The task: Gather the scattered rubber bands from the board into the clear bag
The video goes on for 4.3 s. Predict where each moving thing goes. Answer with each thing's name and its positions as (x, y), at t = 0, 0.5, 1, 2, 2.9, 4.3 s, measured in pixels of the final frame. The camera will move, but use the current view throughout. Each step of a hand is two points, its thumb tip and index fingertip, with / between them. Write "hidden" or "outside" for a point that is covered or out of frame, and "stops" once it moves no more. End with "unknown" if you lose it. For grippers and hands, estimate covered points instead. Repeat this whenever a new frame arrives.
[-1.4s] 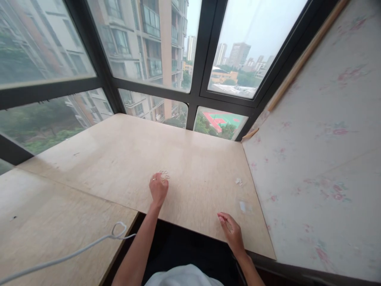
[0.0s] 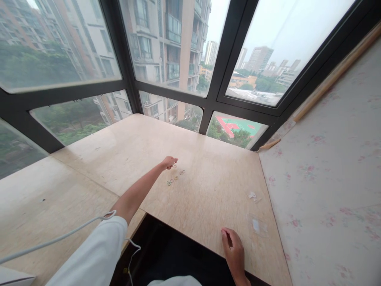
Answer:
left hand: (179, 159)/(176, 163) (153, 153)/(153, 154) (159, 151)/(157, 152) (156, 164)/(154, 163) (178, 165)/(178, 166) (174, 167)/(176, 168)

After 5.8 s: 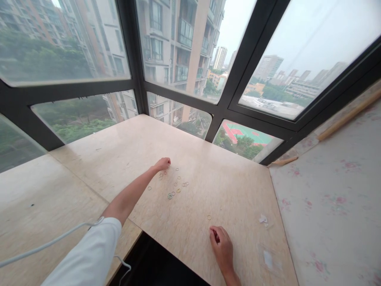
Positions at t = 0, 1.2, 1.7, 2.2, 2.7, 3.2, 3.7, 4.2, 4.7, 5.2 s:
left hand: (172, 164)/(170, 164) (175, 175)/(176, 173) (165, 201)/(166, 199) (157, 197)/(155, 196) (162, 203)/(162, 201) (191, 189)/(189, 186) (187, 187)/(188, 183) (182, 183)/(184, 183) (146, 178)/(145, 176) (167, 185)/(168, 182)

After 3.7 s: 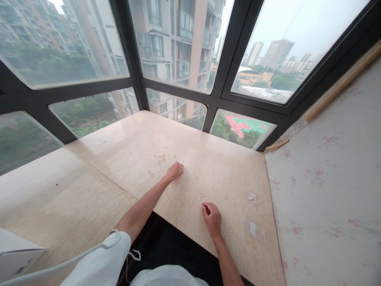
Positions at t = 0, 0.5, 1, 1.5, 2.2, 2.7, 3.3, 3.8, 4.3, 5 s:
left hand: (182, 170)/(184, 168) (178, 167)/(179, 167) (145, 163)/(145, 162) (163, 169)/(165, 166) (171, 173)/(172, 170) (202, 198)/(204, 199) (201, 219)/(202, 221) (202, 217)/(202, 221) (201, 218)/(202, 221) (201, 207)/(198, 210)
right hand: (204, 206)/(202, 206) (203, 205)/(201, 206) (203, 206)/(201, 206) (203, 205)/(201, 206) (202, 206)/(201, 206) (212, 213)/(209, 210) (209, 225)/(205, 223) (210, 224)/(205, 221) (208, 224)/(204, 222) (211, 200)/(208, 197)

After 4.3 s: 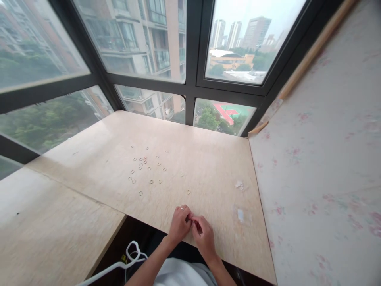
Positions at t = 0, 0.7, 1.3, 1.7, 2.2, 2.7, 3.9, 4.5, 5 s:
yellow rubber band: (188, 192) (188, 192) (188, 195) (196, 201) (193, 208) (195, 209) (232, 214) hidden hidden
left hand: (188, 218)/(189, 220) (187, 206)/(184, 209) (186, 208)/(183, 211) (190, 209)/(188, 211) (191, 209)/(193, 210) (192, 209)/(195, 211) (194, 218)/(195, 221) (141, 194)/(141, 188) (140, 196)/(141, 197)
right hand: (195, 223)/(191, 221) (196, 197)/(195, 194) (190, 194)/(189, 195) (195, 202)/(194, 204) (193, 210)/(193, 210) (199, 211)/(198, 211) (232, 217)/(229, 216) (217, 214)/(217, 212) (218, 214)/(218, 211)

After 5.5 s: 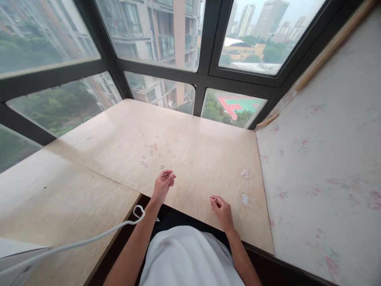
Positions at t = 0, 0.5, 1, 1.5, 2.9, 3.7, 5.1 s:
green rubber band: (174, 176) (222, 188) (247, 191) hidden hidden hidden hidden
left hand: (175, 175)/(172, 173) (223, 184)/(221, 183) (248, 190)/(247, 191) (218, 180)/(219, 181) (213, 183)/(215, 183) stops
right hand: (212, 199)/(210, 199) (221, 205)/(217, 204) (226, 203)/(221, 203) (224, 203)/(220, 202) (246, 193)/(244, 193) (243, 196)/(240, 195) (242, 197)/(240, 197)

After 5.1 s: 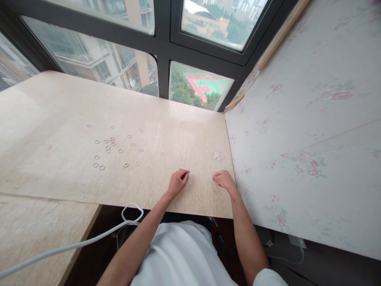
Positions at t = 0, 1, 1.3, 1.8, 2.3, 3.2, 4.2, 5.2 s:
green rubber band: (126, 165) (126, 165) (126, 165) (126, 165) (126, 165) (126, 165) (124, 167) (186, 169)
left hand: (187, 174)/(190, 174) (187, 174)/(190, 174) (187, 174)/(190, 174) (188, 174)/(190, 174) (187, 175)/(190, 174) (153, 168)/(155, 166) (124, 167)/(127, 168) (188, 169)/(186, 168)
right hand: (216, 180)/(214, 181) (215, 174)/(216, 174) (226, 174)/(226, 175) (227, 172)/(226, 173) (228, 181)/(227, 181) (208, 191)/(209, 194) (207, 194)/(207, 195) (209, 195)/(207, 197)

